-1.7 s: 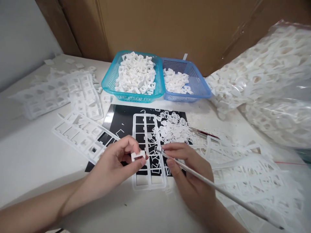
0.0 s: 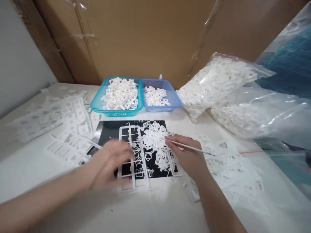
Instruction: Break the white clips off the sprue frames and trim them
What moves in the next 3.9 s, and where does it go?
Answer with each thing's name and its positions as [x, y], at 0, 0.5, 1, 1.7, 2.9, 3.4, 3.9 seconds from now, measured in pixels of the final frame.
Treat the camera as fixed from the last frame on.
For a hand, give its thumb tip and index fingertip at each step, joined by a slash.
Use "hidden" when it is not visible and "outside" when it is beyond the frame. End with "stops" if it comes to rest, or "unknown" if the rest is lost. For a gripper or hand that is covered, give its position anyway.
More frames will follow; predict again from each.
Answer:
white craft knife: [190, 147] [205, 143] [310, 178] [220, 179] [166, 159] [148, 152] [192, 144]
empty white sprue frame: [133, 159] [136, 158] [223, 134] [201, 173] hidden hidden hidden
white sprue frame with a few clips: [72, 150] [72, 150] [72, 150] [72, 150] [85, 154] stops
pile of white plastic trimmings: [157, 142] [157, 142] [157, 142] [157, 142] [151, 145] [158, 146] [165, 153]
left hand: [133, 175]/[134, 159] [148, 169]/[146, 178] [230, 125]/[230, 129] [209, 207]/[208, 162] [99, 154]/[104, 137] [86, 148]/[96, 136] [80, 155]/[76, 155]
right hand: [166, 141]/[164, 139] [188, 135]/[184, 133] [283, 154]/[253, 149] [211, 174]/[210, 159] [158, 154]/[157, 141] [143, 153]/[141, 146] [178, 139]/[189, 139]

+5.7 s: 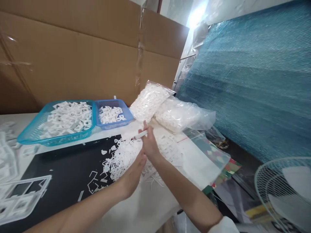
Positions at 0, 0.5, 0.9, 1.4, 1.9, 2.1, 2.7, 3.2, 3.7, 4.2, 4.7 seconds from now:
white craft knife: [140, 135] [161, 144] [134, 129] [90, 165] [106, 151] [100, 150] [100, 154] [106, 154] [111, 155] [96, 178] [99, 182]
white sprue frame with a few clips: [19, 199] [19, 199] [19, 199] [27, 194] [66, 209] [83, 197] [74, 204] [90, 190] [88, 180] stops
white clip: hidden hidden hidden hidden hidden hidden [65, 161] [71, 168] [62, 163] [70, 165] [73, 167]
pile of white plastic trimmings: [124, 159] [124, 161] [109, 158] stops
left hand: [142, 151]/[143, 141] [124, 151]/[134, 142] [81, 182]/[96, 168] [31, 177]/[28, 185] [28, 170]/[40, 182] [68, 155]/[67, 162] [71, 156]/[69, 163] [70, 162]/[80, 150] [63, 158]/[64, 159] [68, 166]/[71, 159] [73, 174]/[75, 162]
right hand: [138, 128]/[137, 127] [147, 133]/[142, 133] [142, 129]/[141, 128] [69, 161]/[67, 158] [83, 149]/[89, 146] [82, 149]/[88, 152] [81, 155]/[82, 159] [95, 151]/[90, 153] [97, 150]/[94, 152] [77, 175]/[67, 178] [80, 175]/[70, 178]

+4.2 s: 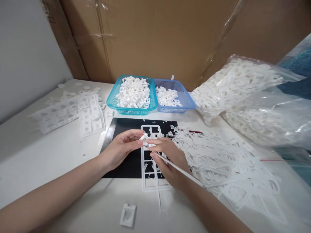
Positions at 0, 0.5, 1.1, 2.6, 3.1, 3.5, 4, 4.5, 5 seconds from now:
white craft knife: [176, 167] [177, 172] [194, 156] [201, 152] [176, 177] [171, 180] [158, 192] [177, 173] [193, 162]
white clip: [144, 138] [145, 141] [145, 142] [143, 141] [146, 144] [144, 151] [143, 150] [143, 140] [144, 145]
left hand: [144, 140]/[144, 133] [146, 148]/[146, 137] [146, 147]/[147, 138] [146, 148]/[143, 139] [149, 147]/[143, 145] [140, 143]/[139, 143] [140, 149]/[137, 148] [139, 140]/[137, 132] [152, 147]/[152, 147]
right hand: [153, 153]/[148, 153] [154, 153]/[147, 153] [168, 139]/[165, 141] [183, 133]/[178, 126] [155, 152]/[148, 150] [153, 154]/[145, 151] [149, 158]/[141, 154] [169, 146]/[161, 141] [163, 147]/[159, 145]

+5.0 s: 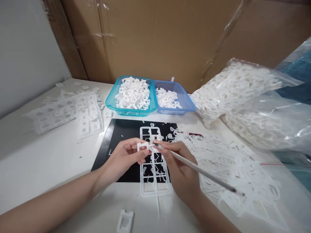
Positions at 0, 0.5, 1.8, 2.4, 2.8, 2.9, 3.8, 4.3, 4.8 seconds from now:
white craft knife: [194, 167] [183, 161] [205, 144] [207, 152] [192, 180] [190, 179] [178, 185] [182, 180] [162, 194]
white clip: [143, 148] [141, 150] [139, 129] hidden hidden hidden hidden hidden hidden
white clip: [125, 221] [125, 221] [125, 221] [130, 208] [148, 156] [147, 156] [143, 157] [142, 152] [143, 155]
left hand: [152, 150]/[152, 150] [148, 150]/[145, 144] [144, 128]/[144, 125] [129, 220]/[136, 208] [145, 160]/[150, 152] [144, 159]/[148, 152] [143, 161]/[144, 154] [142, 156]/[141, 151] [139, 158]/[140, 157]
right hand: [163, 150]/[159, 148] [157, 151]/[153, 153] [185, 134]/[184, 138] [177, 140]/[175, 142] [160, 167]/[157, 173] [159, 166]/[155, 172] [168, 152]/[159, 156] [156, 160]/[150, 161] [149, 161]/[143, 164]

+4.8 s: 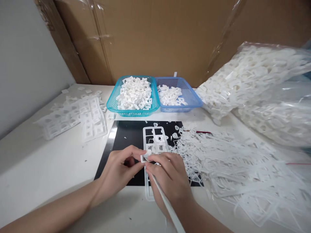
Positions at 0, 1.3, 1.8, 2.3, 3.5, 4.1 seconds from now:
white craft knife: [166, 202] [194, 175] [194, 173] [184, 182] [213, 173] [187, 190]
white clip: [146, 157] [146, 160] [145, 159] [145, 161] [134, 154] [133, 158]
left hand: [142, 161]/[143, 159] [146, 159]/[148, 156] [145, 158]/[150, 154] [143, 158]/[140, 157] [145, 156]/[145, 156] [144, 160]/[137, 166]
right hand: [151, 165]/[146, 168] [157, 161]/[150, 162] [157, 162]/[152, 163] [153, 165]/[148, 169] [169, 151]/[164, 150] [153, 169]/[146, 166]

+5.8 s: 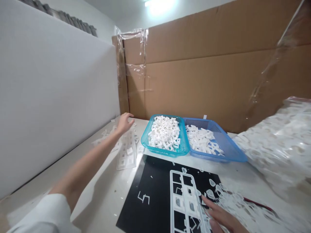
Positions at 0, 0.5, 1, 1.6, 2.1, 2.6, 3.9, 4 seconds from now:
white clip: hidden hidden hidden hidden hidden [158, 191] [174, 211] [171, 206]
white sprue frame full of clips: [128, 150] [128, 150] [128, 150] [128, 150] [124, 160] [120, 168] [125, 165] [125, 165]

